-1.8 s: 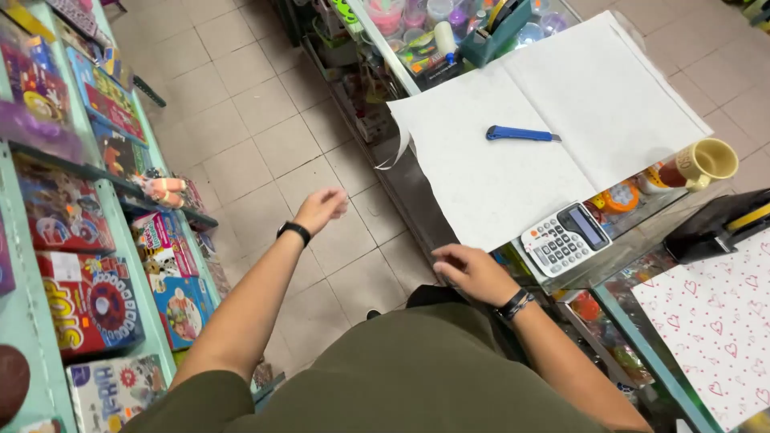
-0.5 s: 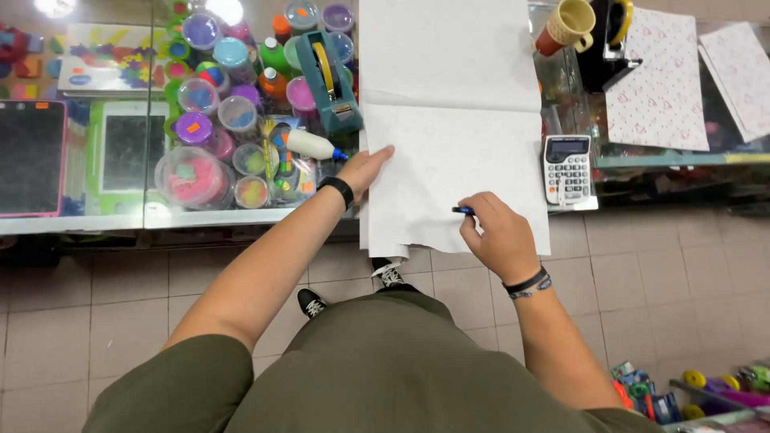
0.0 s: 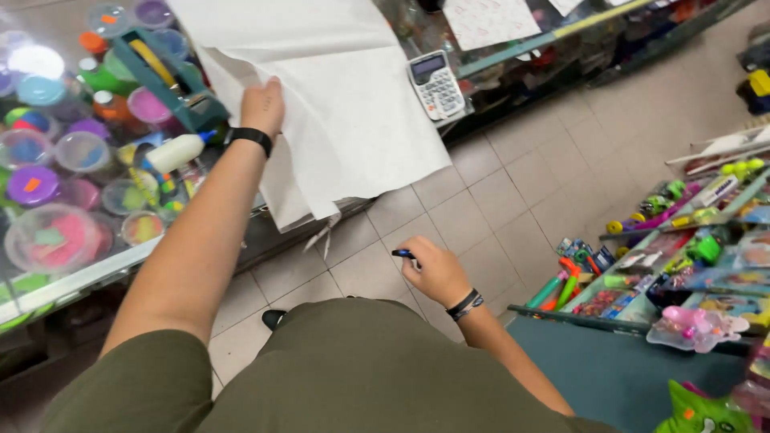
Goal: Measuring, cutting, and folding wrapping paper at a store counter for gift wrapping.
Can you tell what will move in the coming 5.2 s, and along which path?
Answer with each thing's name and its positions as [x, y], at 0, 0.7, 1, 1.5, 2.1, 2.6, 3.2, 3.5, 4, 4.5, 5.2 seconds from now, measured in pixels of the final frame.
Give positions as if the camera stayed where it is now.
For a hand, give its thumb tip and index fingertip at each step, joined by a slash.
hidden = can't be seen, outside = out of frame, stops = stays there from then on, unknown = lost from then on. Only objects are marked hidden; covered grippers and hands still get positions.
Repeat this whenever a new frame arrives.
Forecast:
blue utility knife: [407, 255] [430, 283] [379, 308] [209, 362] [184, 309] [141, 272] [141, 268] [72, 271] [44, 302] outside [30, 300]
white wrapping paper sheet: [325, 78] [151, 149] [18, 203] outside outside outside outside outside outside outside outside
right hand: [408, 259]/[399, 252] [426, 281]/[415, 276] [385, 300]/[375, 296] [245, 346]/[235, 336] [249, 304]/[254, 300] [199, 281]/[196, 264] [211, 271]/[186, 267] [159, 286]/[139, 278] [140, 331]/[123, 328] [105, 324]/[107, 344] [124, 314]/[123, 325]

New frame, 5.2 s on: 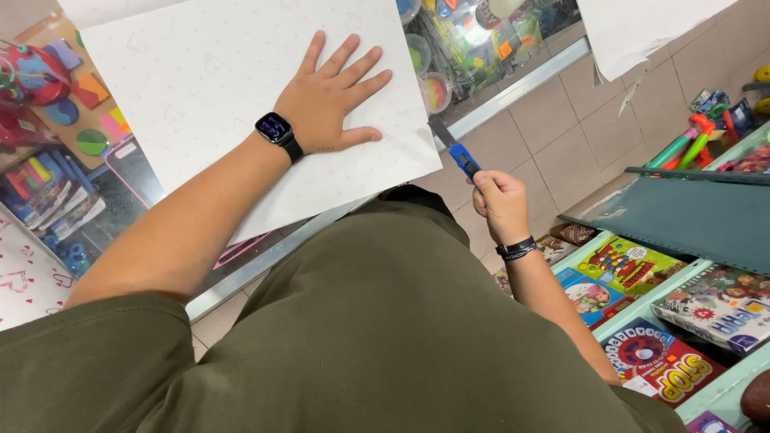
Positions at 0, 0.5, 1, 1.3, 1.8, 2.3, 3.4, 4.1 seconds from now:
blue utility knife: [462, 158] [474, 149] [459, 152] [455, 154] [448, 157] [448, 161] [442, 168] [455, 161]
left hand: [381, 138]/[390, 73] [380, 114]/[388, 66] [374, 98]/[380, 50] [376, 103]/[383, 51] [379, 112]/[388, 57] [386, 111]/[391, 52] [390, 112]/[393, 51] [393, 111]/[394, 51]
right hand: [479, 173]/[470, 183] [480, 157]/[466, 153] [457, 170]/[469, 169] [461, 169]/[465, 144] [461, 177]/[451, 154] [462, 177]/[450, 156] [458, 186]/[446, 165] [465, 179]/[457, 156]

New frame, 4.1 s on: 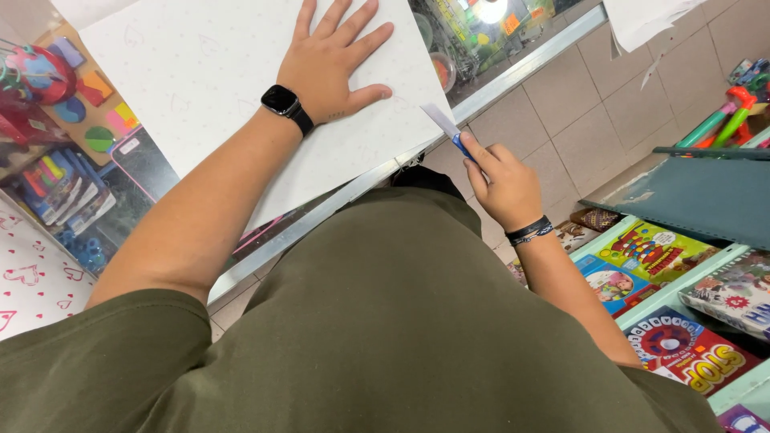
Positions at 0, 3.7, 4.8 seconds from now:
blue utility knife: [461, 143] [402, 186] [393, 188]
white wrapping paper sheet: [235, 72] [207, 94] [201, 81]
left hand: [391, 91]/[390, 26] [347, 57]/[341, 19] [368, 81]/[352, 27]
right hand: [471, 162]/[463, 137] [411, 209]/[404, 181] [410, 211]/[399, 187]

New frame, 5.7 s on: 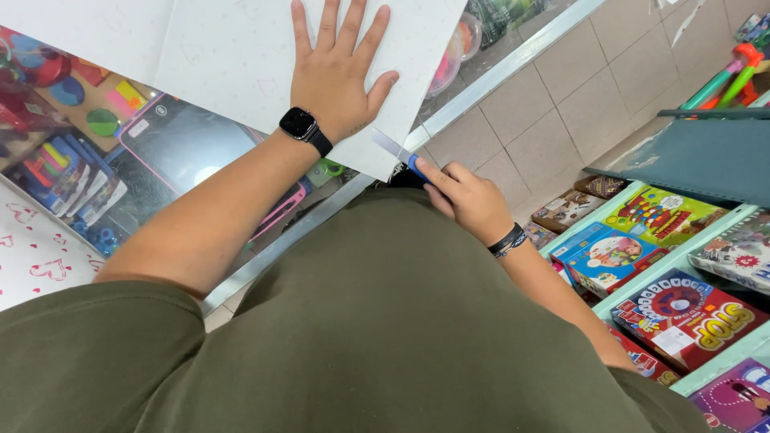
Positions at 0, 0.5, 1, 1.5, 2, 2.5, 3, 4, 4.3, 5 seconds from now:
blue utility knife: [414, 162] [429, 169] [412, 168] [428, 164] [420, 159] [408, 162] [436, 153] [444, 158] [413, 159] [431, 161]
white wrapping paper sheet: [223, 58] [226, 63] [237, 72] [238, 77] [239, 86] [248, 83] [252, 79] [273, 76] [273, 74] [259, 77]
left hand: [398, 70]/[387, 8] [394, 84]/[386, 21] [397, 102]/[394, 41] [385, 104]/[392, 52] [370, 105]/[389, 63] [364, 114]/[387, 72] [355, 120]/[379, 81] [345, 136]/[373, 93] [342, 139]/[371, 97] [325, 154]/[353, 110]
right hand: [433, 186]/[422, 162] [447, 192]/[437, 169] [433, 189]/[420, 167] [445, 188]/[434, 165] [443, 181]/[429, 159] [429, 182]/[415, 160] [454, 175]/[441, 152] [462, 180]/[449, 157] [432, 181]/[419, 160] [450, 183]/[438, 159]

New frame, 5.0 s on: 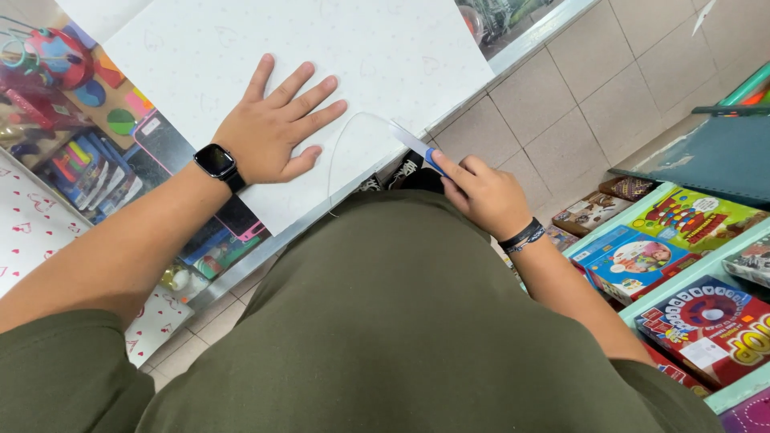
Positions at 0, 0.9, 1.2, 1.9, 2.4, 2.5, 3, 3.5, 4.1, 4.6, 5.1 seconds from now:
blue utility knife: [431, 156] [420, 159] [411, 166] [476, 132] [450, 140] [445, 147] [427, 154] [426, 149] [441, 151] [440, 152] [433, 154]
white wrapping paper sheet: [253, 72] [237, 87] [237, 88] [232, 88] [219, 83] [217, 86] [199, 110] [200, 115] [203, 124] [207, 122] [205, 116]
left hand: [319, 148]/[346, 104] [300, 162]/[325, 120] [298, 166]/[322, 123] [357, 100]/[355, 68] [352, 105]/[354, 44] [347, 114]/[351, 53] [333, 122]/[329, 61] [333, 125]/[326, 62] [339, 134]/[330, 75] [343, 133]/[339, 72] [355, 117]/[335, 69]
right hand: [451, 179]/[437, 154] [440, 180]/[427, 158] [434, 183]/[418, 165] [483, 151]/[481, 122] [463, 155]/[454, 128] [460, 161]/[449, 135] [441, 170]/[431, 144] [439, 166]/[431, 139] [449, 170]/[448, 142] [443, 173]/[448, 143] [435, 172]/[440, 145]

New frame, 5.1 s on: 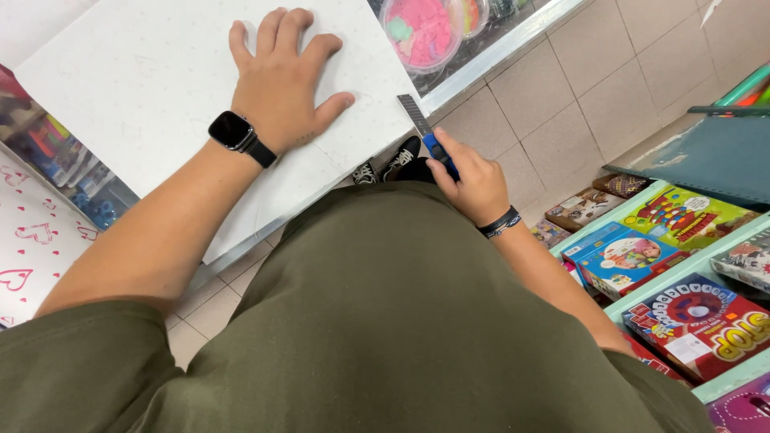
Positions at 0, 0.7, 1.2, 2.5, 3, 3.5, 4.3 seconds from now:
blue utility knife: [432, 142] [432, 143] [432, 148] [427, 154] [423, 150] [416, 150] [410, 154]
left hand: [352, 98]/[333, 47] [409, 92]/outside [411, 100]/outside [413, 98]/outside [413, 99]/outside [414, 98]/[357, 3] [414, 98]/[359, 8]
right hand: [433, 161]/[439, 132] [439, 163]/[439, 135] [441, 165]/[438, 137] [436, 173]/[433, 146] [433, 168]/[429, 139] [427, 169]/[423, 141] [421, 172]/[415, 144]

